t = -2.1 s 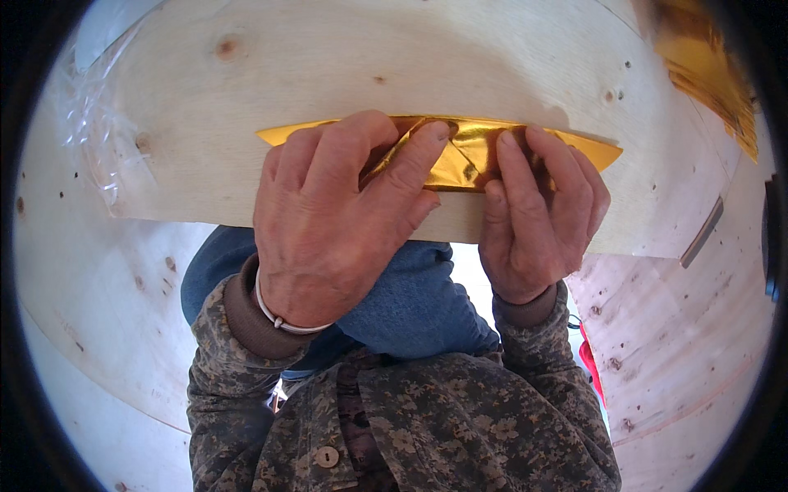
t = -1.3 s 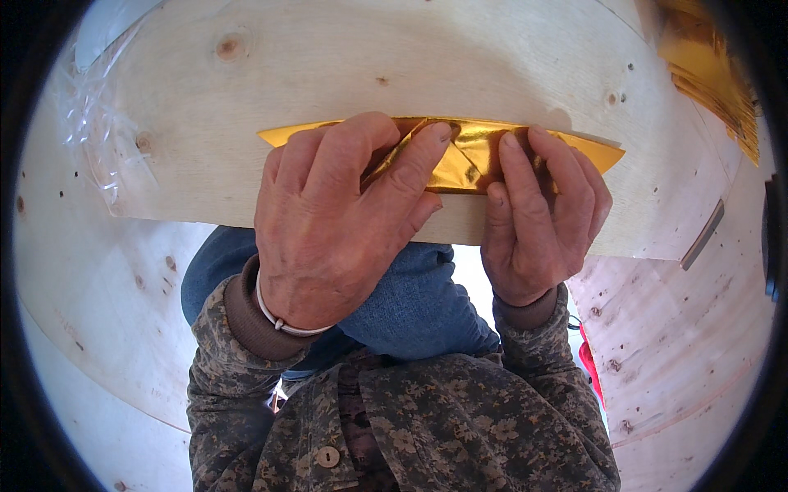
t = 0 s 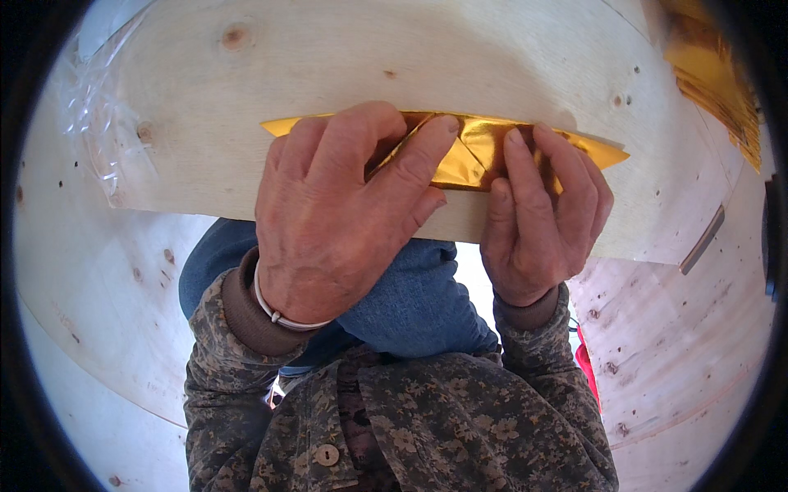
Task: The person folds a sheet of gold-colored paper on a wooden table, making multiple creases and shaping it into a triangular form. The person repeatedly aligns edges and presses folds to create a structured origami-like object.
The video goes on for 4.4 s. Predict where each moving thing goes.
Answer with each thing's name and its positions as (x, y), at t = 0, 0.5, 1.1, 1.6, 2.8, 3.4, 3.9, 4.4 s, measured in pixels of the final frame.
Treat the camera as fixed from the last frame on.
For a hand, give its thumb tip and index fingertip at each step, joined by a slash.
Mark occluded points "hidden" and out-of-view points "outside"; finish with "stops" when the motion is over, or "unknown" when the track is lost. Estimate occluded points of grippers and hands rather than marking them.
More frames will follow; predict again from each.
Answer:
folded gold foil paper: (457, 151) (456, 151) (456, 151) (457, 152) (463, 125) (448, 115) (451, 106) (455, 103)
left hand: (405, 191)/(440, 126) (408, 190)/(444, 127) (406, 189)/(442, 127) (411, 194)/(448, 118) (446, 158)/(458, 85) (539, 248)/(547, 173) (539, 212)/(485, 116) (475, 185)/(381, 106)
right hand: (491, 175)/(505, 136) (491, 175)/(507, 136) (493, 176)/(507, 137) (493, 174)/(506, 135) (438, 208)/(499, 110) (471, 162)/(490, 96) (475, 153)/(495, 85) (465, 162)/(500, 89)

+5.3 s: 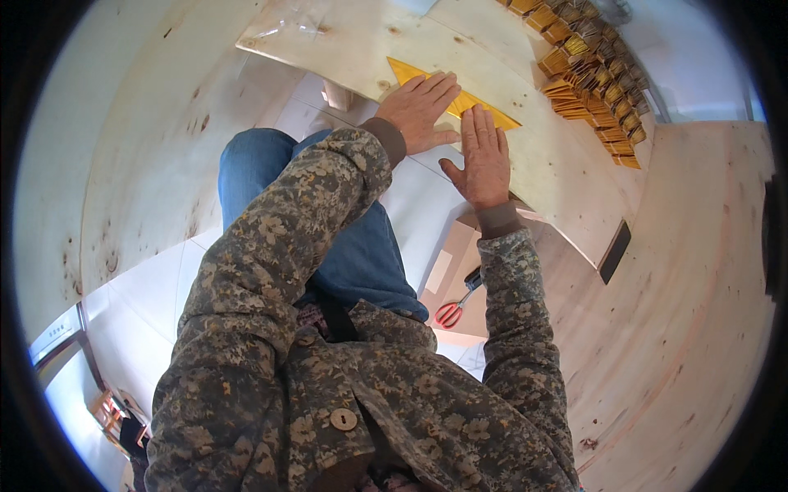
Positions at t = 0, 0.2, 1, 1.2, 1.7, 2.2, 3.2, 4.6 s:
folded gold foil paper: (457, 101) (456, 101) (460, 102) (459, 102) (458, 102) (444, 91) (452, 105) (456, 103)
left hand: (453, 135)/(456, 85) (454, 136)/(456, 86) (450, 132)/(454, 85) (451, 132)/(454, 85) (448, 122)/(449, 79) (434, 136)/(425, 99) (411, 142)/(445, 115) (423, 137)/(440, 120)
right hand: (446, 162)/(468, 110) (442, 162)/(462, 110) (434, 156)/(478, 115) (435, 155)/(482, 114) (436, 156)/(479, 118) (459, 114)/(471, 89) (458, 114)/(472, 80) (463, 155)/(469, 114)

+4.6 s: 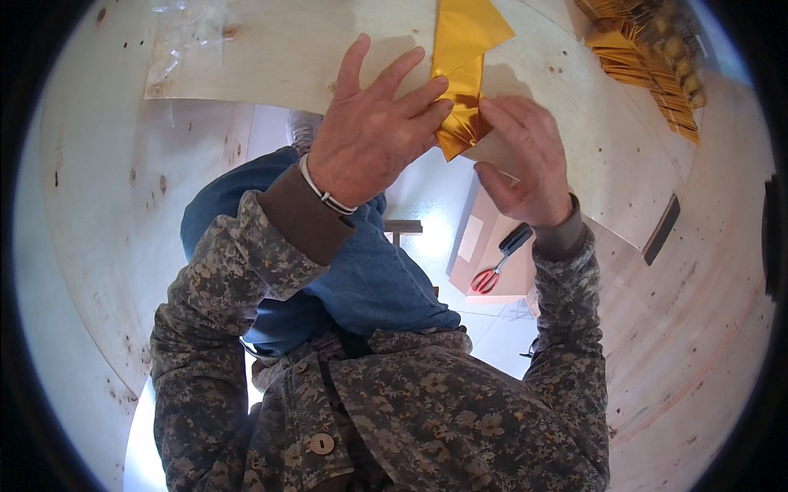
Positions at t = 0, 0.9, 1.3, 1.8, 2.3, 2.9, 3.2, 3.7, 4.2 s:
folded gold foil paper: (461, 79) (463, 68) (462, 58) (462, 51) (455, 62) (462, 74) (463, 73) (464, 62) (465, 65)
left hand: (421, 134)/(442, 108) (428, 115)/(434, 104) (436, 108)/(443, 67) (444, 87)/(439, 17) (422, 118)/(437, 33) (412, 114)/(423, 106) (414, 110)/(420, 105) (421, 114)/(419, 96) (421, 111)/(420, 95)
right hand: (481, 155)/(484, 103) (480, 125)/(479, 107) (476, 109)/(476, 69) (472, 90)/(469, 63) (477, 111)/(477, 89) (469, 140)/(468, 117) (470, 138)/(469, 115) (471, 108)/(480, 92) (475, 113)/(483, 105)

